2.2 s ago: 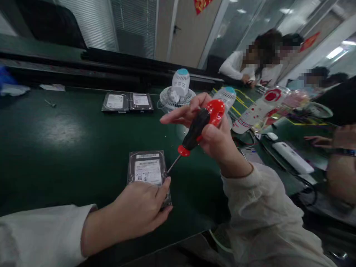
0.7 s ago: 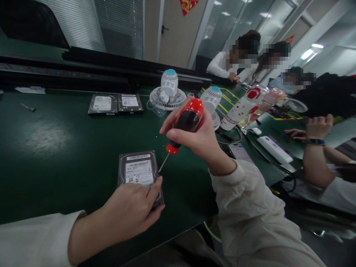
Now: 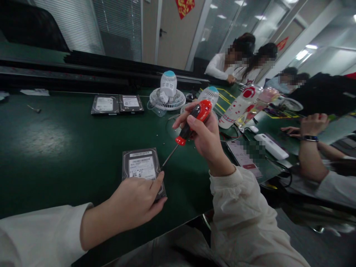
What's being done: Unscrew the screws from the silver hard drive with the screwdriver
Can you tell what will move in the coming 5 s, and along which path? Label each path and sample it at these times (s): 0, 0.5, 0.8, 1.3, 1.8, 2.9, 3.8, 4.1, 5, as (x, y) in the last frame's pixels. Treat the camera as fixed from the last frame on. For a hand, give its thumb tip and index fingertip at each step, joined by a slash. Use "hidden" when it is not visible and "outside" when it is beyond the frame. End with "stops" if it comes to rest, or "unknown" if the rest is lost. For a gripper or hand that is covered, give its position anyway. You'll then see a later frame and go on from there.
red and black screwdriver: (190, 127) (208, 123) (197, 164) (185, 171) (182, 176) stops
left hand: (162, 193)/(163, 173) (163, 194)/(163, 174) (159, 195)/(162, 179) (145, 199)/(157, 189) (146, 179)/(156, 171) (159, 208)/(166, 195) (156, 191)/(164, 180) (157, 190)/(164, 178) (158, 190)/(165, 177)
right hand: (186, 116)/(188, 110) (214, 112)/(214, 107) (189, 171)/(191, 165) (193, 176)/(179, 174) (170, 145)/(170, 145) (164, 144)/(163, 146) (161, 176)/(164, 176) (161, 175)/(164, 175) (162, 174)/(167, 174)

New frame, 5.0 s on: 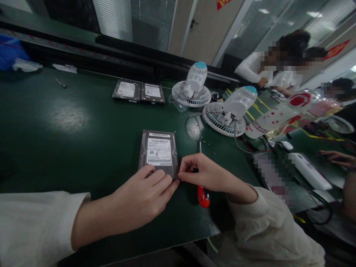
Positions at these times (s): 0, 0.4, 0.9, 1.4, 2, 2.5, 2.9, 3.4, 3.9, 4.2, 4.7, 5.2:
red and black screwdriver: (202, 189) (202, 189) (197, 186) (269, 140) (241, 127) (233, 131) (231, 131) (229, 130) (234, 136) (230, 135) (234, 135) (237, 138)
right hand: (176, 177)/(182, 179) (185, 164)/(187, 167) (209, 180)/(193, 183) (239, 149)/(272, 120) (230, 133)/(265, 96) (223, 135)/(253, 102) (219, 139)/(245, 104) (245, 128)/(247, 86) (242, 133)/(263, 93) (250, 127)/(251, 81) (230, 129)/(268, 78) (249, 136)/(270, 79)

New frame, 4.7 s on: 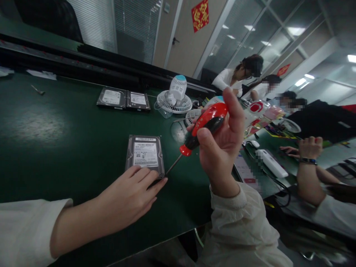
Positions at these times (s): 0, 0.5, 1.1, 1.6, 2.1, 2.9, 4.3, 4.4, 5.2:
right hand: (198, 128)/(219, 91) (208, 131)/(219, 92) (199, 131)/(229, 91) (198, 134)/(211, 102) (197, 134)/(205, 115) (191, 138)/(193, 110) (203, 135)/(194, 106) (199, 132)/(194, 111) (201, 137)/(201, 110)

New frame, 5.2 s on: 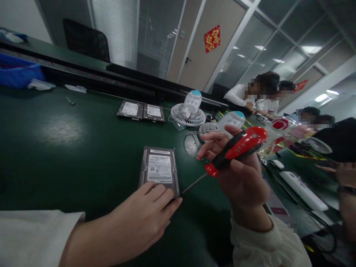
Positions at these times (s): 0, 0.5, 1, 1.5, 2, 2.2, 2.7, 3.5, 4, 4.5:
red and black screwdriver: (229, 154) (226, 153) (233, 156) (229, 156) (227, 154) (227, 154) (229, 155) (226, 153) (230, 156) (239, 162)
right hand: (230, 160)/(230, 130) (227, 157)/(228, 131) (228, 160)/(229, 136) (224, 160)/(225, 136) (226, 160)/(226, 129) (219, 156)/(224, 135) (219, 154)/(226, 140) (230, 154)/(231, 124) (233, 153)/(238, 131) (234, 155)/(243, 140)

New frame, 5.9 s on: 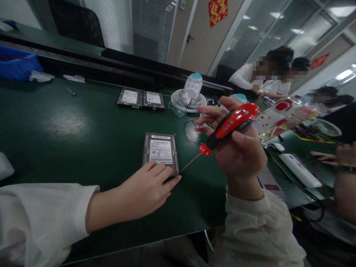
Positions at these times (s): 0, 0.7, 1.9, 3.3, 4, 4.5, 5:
right hand: (230, 132)/(224, 102) (227, 127)/(225, 109) (237, 137)/(230, 111) (234, 130)/(232, 113) (234, 121)/(221, 109) (232, 132)/(225, 104) (226, 132)/(223, 108)

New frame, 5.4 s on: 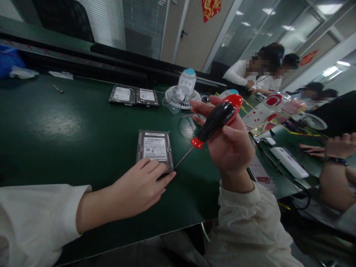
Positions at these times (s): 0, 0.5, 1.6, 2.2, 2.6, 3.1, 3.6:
red and black screwdriver: (212, 125) (213, 126) (217, 130) (217, 129) (220, 131) stops
right hand: (220, 129)/(213, 101) (218, 129)/(211, 101) (214, 125)/(218, 113) (216, 128)/(221, 105) (215, 128)/(222, 112) (219, 131)/(221, 107) (222, 134)/(219, 104)

